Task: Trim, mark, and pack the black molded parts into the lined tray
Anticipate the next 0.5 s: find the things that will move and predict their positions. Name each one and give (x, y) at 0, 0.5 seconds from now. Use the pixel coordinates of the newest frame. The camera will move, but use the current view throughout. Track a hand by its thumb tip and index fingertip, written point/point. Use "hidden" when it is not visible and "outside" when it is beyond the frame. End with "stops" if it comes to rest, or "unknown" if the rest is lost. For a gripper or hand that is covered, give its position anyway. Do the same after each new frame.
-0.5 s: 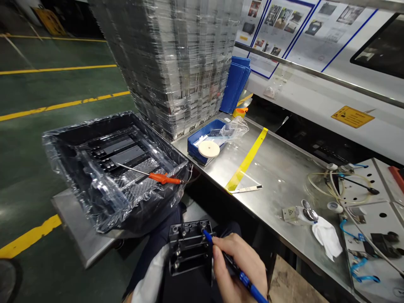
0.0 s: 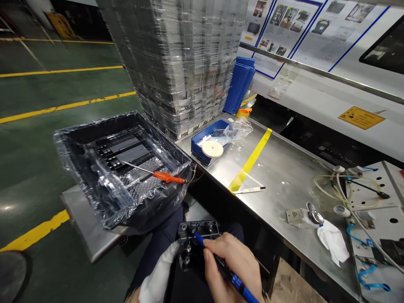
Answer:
blue marker pen: (226, 269) (218, 261)
left hand: (184, 239)/(198, 249) (183, 240)/(195, 240)
right hand: (210, 251)/(203, 249) (200, 243)/(194, 238)

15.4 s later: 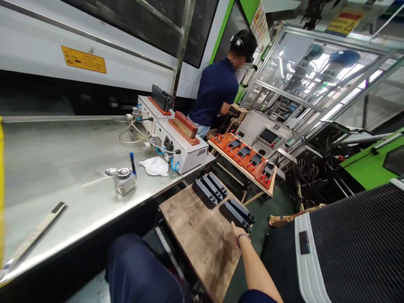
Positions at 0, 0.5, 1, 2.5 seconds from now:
black molded part: (234, 219) (192, 239) (91, 287) hidden
slim metal utility knife: (35, 238) (35, 238) (35, 238) outside

